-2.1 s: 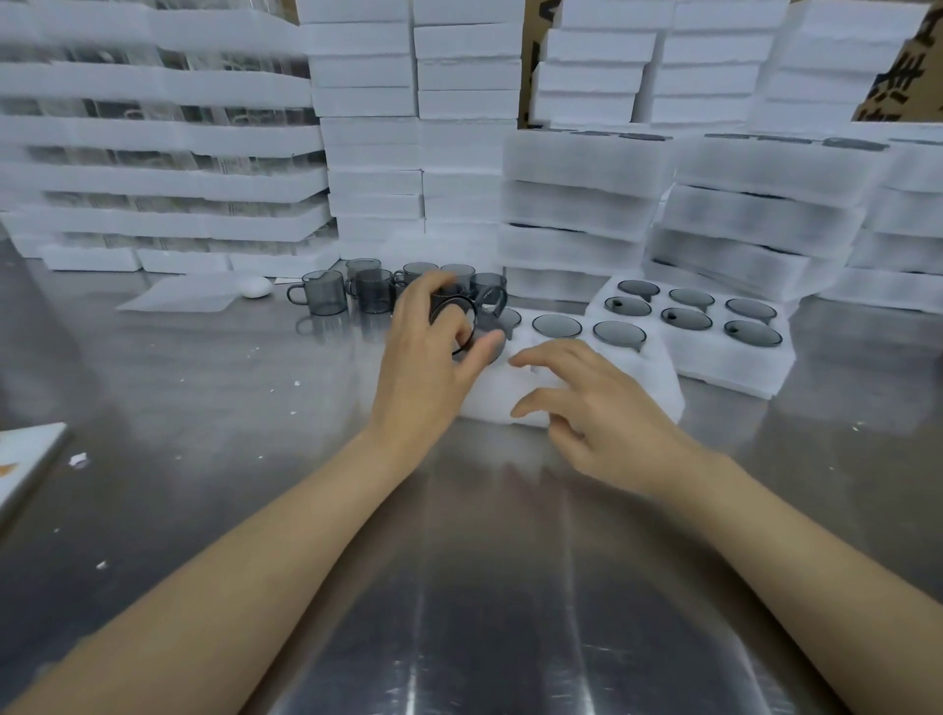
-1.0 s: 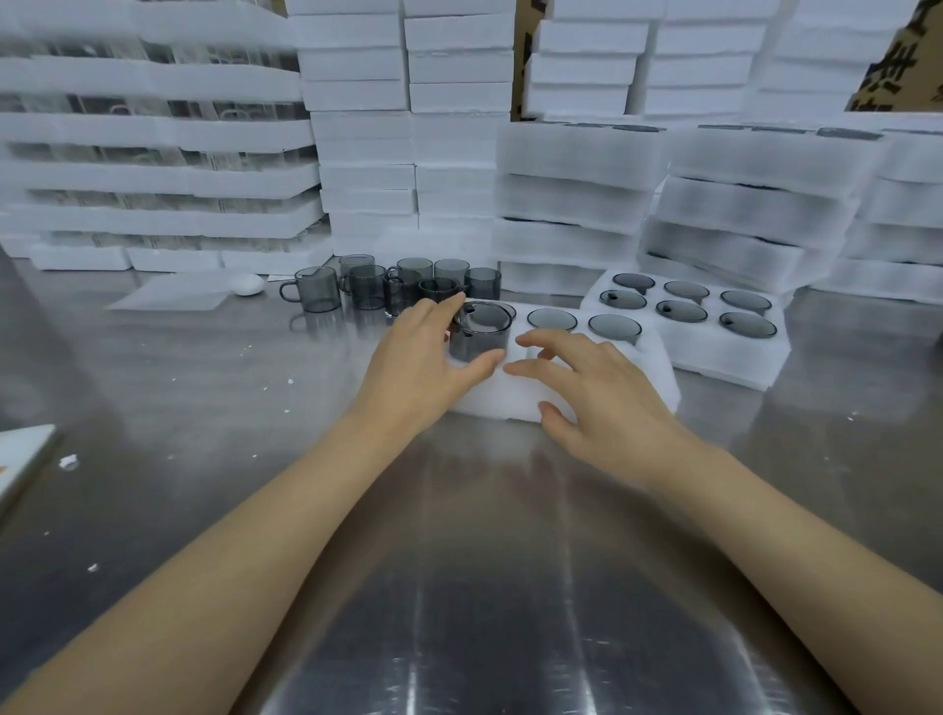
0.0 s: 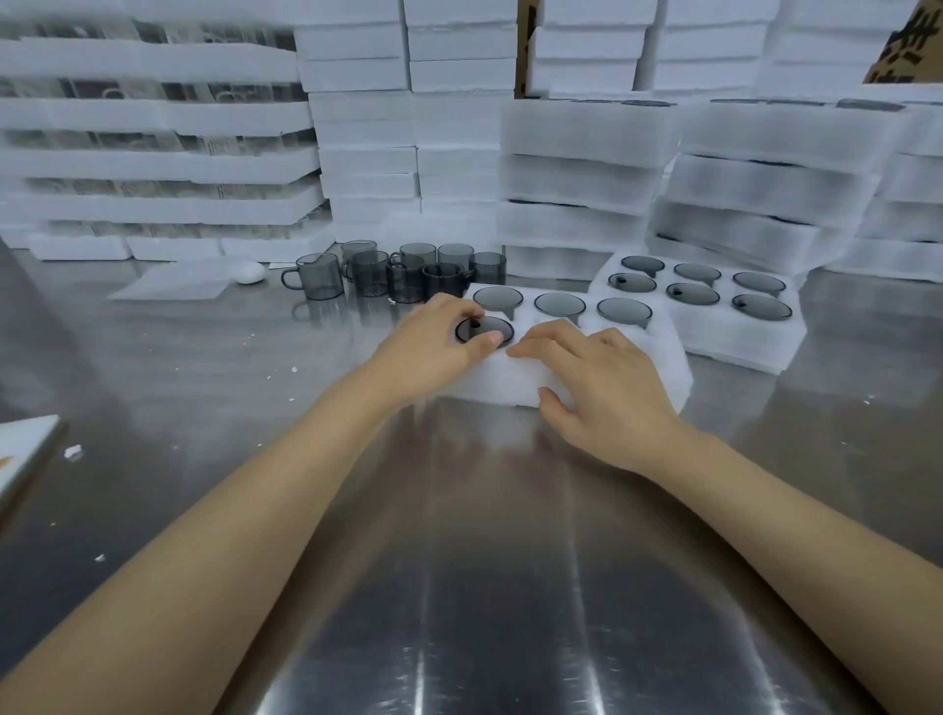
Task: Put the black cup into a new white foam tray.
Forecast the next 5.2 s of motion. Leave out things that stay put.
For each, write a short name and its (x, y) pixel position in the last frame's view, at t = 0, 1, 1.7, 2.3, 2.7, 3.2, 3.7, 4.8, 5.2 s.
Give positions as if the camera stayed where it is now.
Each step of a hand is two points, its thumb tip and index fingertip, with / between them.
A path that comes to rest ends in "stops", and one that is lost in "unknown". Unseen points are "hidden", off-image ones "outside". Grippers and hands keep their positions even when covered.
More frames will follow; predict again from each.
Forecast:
smoky black glass cup: (443, 282) (449, 282) (414, 283) (524, 329) (521, 323) (560, 313) (556, 330) (551, 339) (555, 339)
smoky black glass cup: (407, 282) (407, 282) (407, 282) (407, 282) (407, 282) (407, 282) (407, 282) (426, 300) (457, 269)
left hand: (493, 326)/(485, 310) (452, 300)/(451, 266) (427, 310)/(421, 294) (524, 359)/(525, 290) (543, 364)/(494, 252) (536, 385)/(526, 284) (404, 326)/(405, 277) (415, 307)/(430, 284) (471, 294)/(472, 286)
right hand: (547, 390)/(516, 351) (543, 388)/(515, 348) (549, 372)/(526, 346) (560, 355)/(549, 299) (524, 368)/(533, 292) (553, 325)/(570, 266) (561, 333)/(552, 304) (528, 369)/(533, 336) (550, 343)/(541, 285)

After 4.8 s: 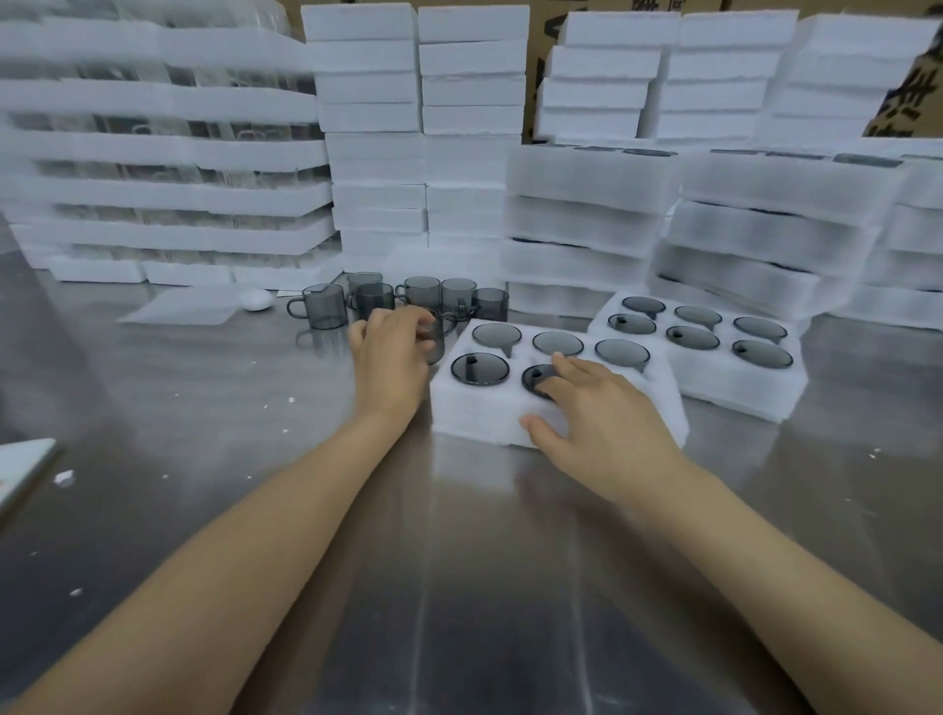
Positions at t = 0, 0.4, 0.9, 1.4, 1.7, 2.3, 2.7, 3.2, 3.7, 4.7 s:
smoky black glass cup: (424, 336) (450, 312) (536, 364) (586, 363) (628, 371) (652, 369) (659, 354) (632, 377) (626, 386) (620, 395)
left hand: (413, 341)/(430, 320) (466, 334)/(467, 327) (544, 387)/(539, 324) (515, 354)/(509, 295) (415, 329)/(436, 315) (436, 356)/(456, 359) (437, 353)/(456, 359) (440, 353)/(454, 361) (442, 352)/(456, 361) (443, 357)/(450, 352)
right hand: (522, 411)/(529, 376) (544, 386)/(537, 327) (537, 405)/(551, 311) (536, 389)/(577, 283) (607, 374)/(596, 317) (646, 348)/(630, 321) (655, 336)/(632, 300) (605, 380)/(603, 330) (611, 393)/(602, 343) (589, 465)/(596, 353)

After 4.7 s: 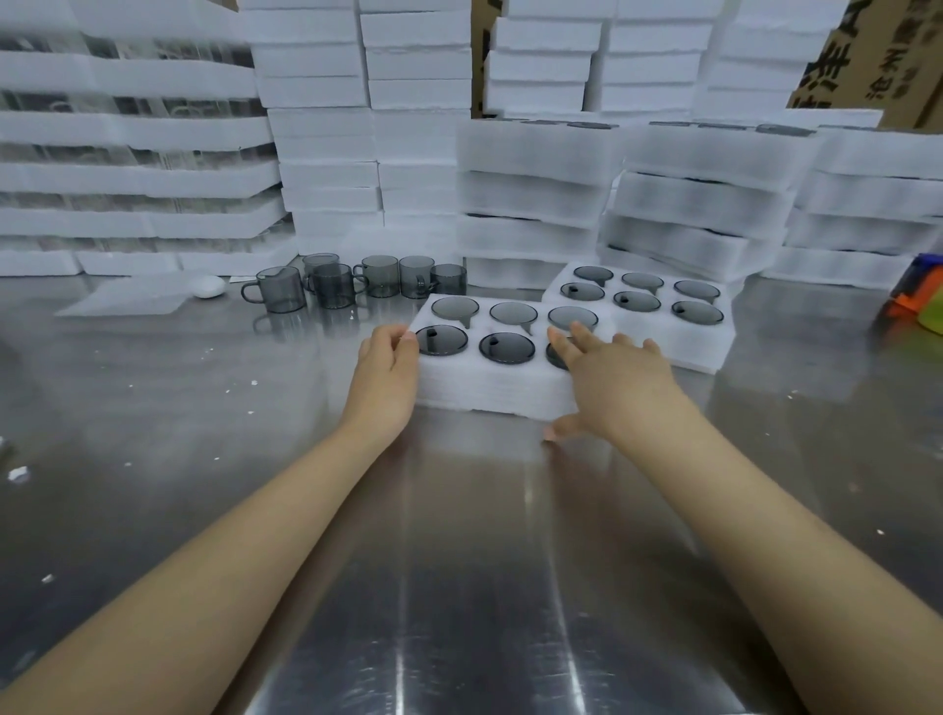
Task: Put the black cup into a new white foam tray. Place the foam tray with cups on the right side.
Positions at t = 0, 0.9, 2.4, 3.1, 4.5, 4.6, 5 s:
white foam tray with cups: (516, 358) (491, 332) (652, 277) (659, 281) stops
white foam tray: hidden hidden hidden hidden (394, 234) (372, 184) (355, 168)
smoky black glass cup: (441, 341) (414, 326) (585, 250) stops
smoky black glass cup: (505, 348) (483, 326) (647, 260) stops
smoky black glass cup: (570, 355) (555, 324) (714, 268) stops
left hand: (405, 330)/(411, 326) (394, 327)/(380, 326) (424, 332)/(462, 358) (387, 306)/(390, 301) (371, 238)/(397, 240) (360, 217)/(385, 218) (325, 230)/(364, 201)
right hand: (546, 422)/(549, 319) (584, 307)/(587, 261) (691, 296)/(732, 266) (455, 326)/(447, 290) (451, 320)/(442, 292) (451, 320)/(441, 292) (475, 319)/(459, 271)

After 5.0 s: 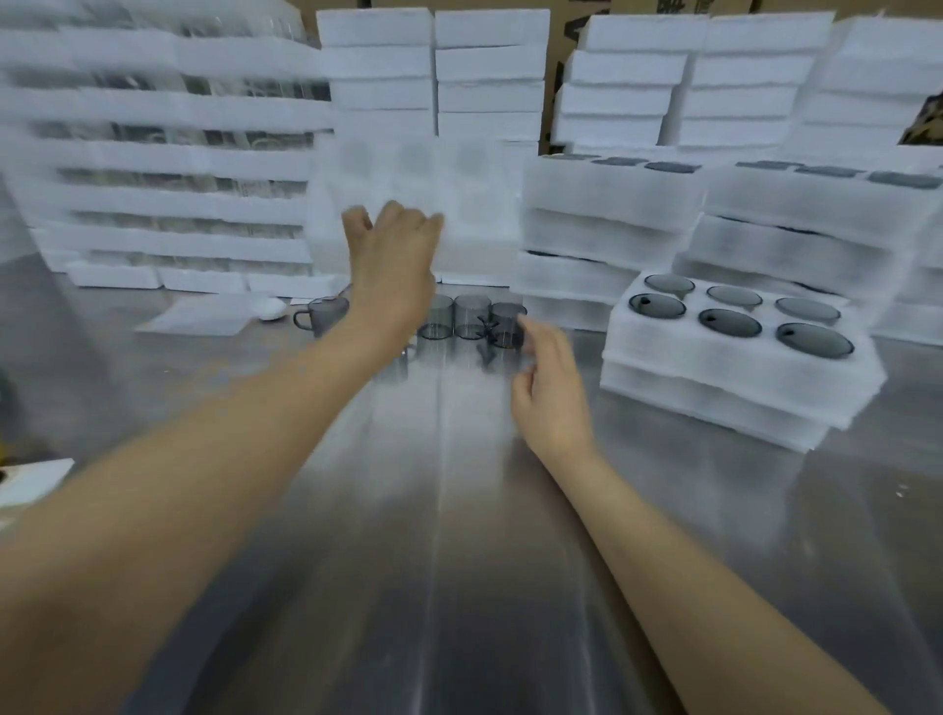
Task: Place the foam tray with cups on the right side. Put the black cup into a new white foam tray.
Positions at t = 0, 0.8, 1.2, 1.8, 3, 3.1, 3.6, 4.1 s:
white foam tray: (420, 211) (520, 438) (505, 431) (504, 429) (543, 423) (543, 426) (530, 460) (529, 464)
smoky black glass cup: (388, 330) (388, 330) (384, 331) (402, 339) (436, 383) (440, 387) (436, 377) (447, 374)
left hand: (385, 276)/(426, 245) (324, 366)/(336, 347) (383, 345)/(376, 312) (392, 364)/(412, 354) (449, 366)/(441, 373) (451, 379)/(428, 393) (453, 361)/(453, 342) (451, 361)/(463, 354)
right hand: (533, 374)/(519, 321) (631, 404)/(597, 390) (610, 412)/(581, 407) (543, 461)/(542, 431) (556, 442)/(549, 429) (551, 453)/(539, 447) (489, 533)/(473, 532) (447, 538)/(462, 535)

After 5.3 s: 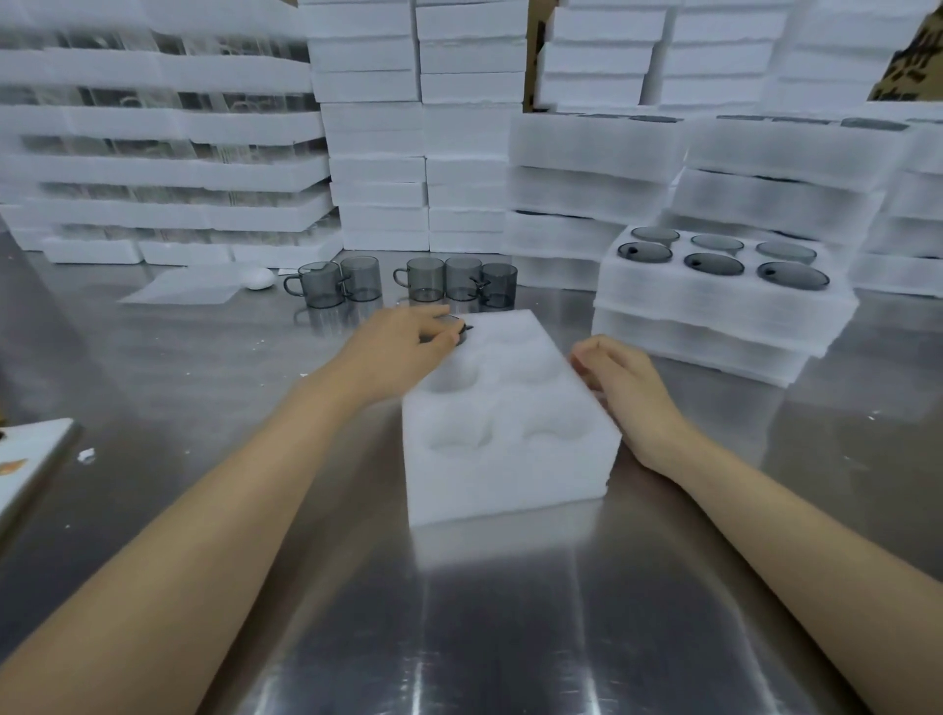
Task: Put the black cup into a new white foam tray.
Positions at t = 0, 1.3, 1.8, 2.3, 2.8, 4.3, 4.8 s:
white foam tray: (504, 413) (428, 402) (477, 402) (497, 408) (503, 412) stops
smoky black glass cup: (446, 332) (404, 320) (417, 329) (450, 331) stops
smoky black glass cup: (498, 286) (508, 279) (571, 286) (564, 291) (532, 305) (520, 332) (525, 335)
left hand: (450, 328)/(452, 353) (419, 315)/(433, 322) (425, 329)/(410, 323) (426, 330)/(430, 304) (428, 332)/(435, 306) (369, 330)/(367, 307) (377, 284)/(355, 253)
right hand: (573, 351)/(568, 366) (521, 295)/(523, 286) (556, 317)/(585, 274) (540, 320)/(580, 265) (547, 318)/(543, 288) (508, 346)/(488, 320) (577, 313)/(553, 297)

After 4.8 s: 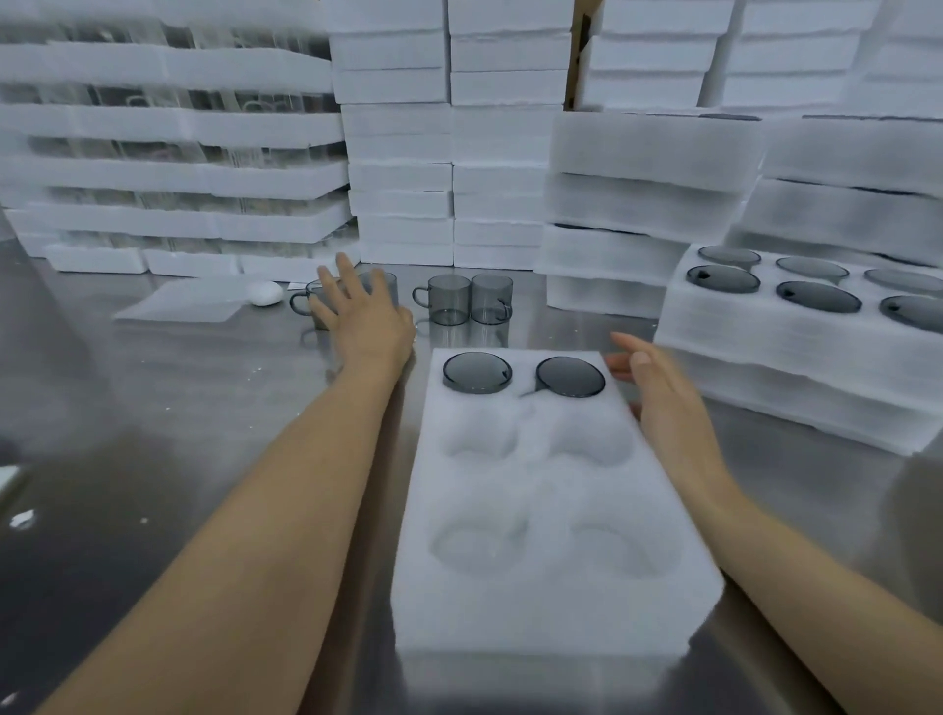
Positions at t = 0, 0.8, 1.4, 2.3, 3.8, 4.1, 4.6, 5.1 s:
white foam tray: (545, 494) (545, 494) (564, 501) (550, 489) stops
smoky black glass cup: (477, 373) (477, 373) (489, 378) (521, 366) stops
smoky black glass cup: (569, 377) (569, 377) (583, 384) (615, 376) (615, 376) (615, 376) hidden hidden
smoky black glass cup: (324, 304) (371, 341) (413, 283) (574, 356) (624, 418) (615, 416) (622, 420) (618, 429)
smoky black glass cup: (379, 292) (409, 345) (446, 354) stops
left hand: (394, 304)/(371, 268) (427, 341)/(417, 326) (407, 325)/(431, 271) (566, 375)/(563, 275) (449, 386)/(433, 341) (442, 360)/(453, 360) (439, 341)/(437, 346) (439, 334)/(429, 316)
right hand: (638, 352)/(607, 331) (658, 359)/(628, 342) (598, 424)/(602, 412) (570, 410)/(581, 298) (619, 414)/(569, 361) (606, 420)/(563, 371) (599, 426)/(565, 376) (592, 427)/(558, 388)

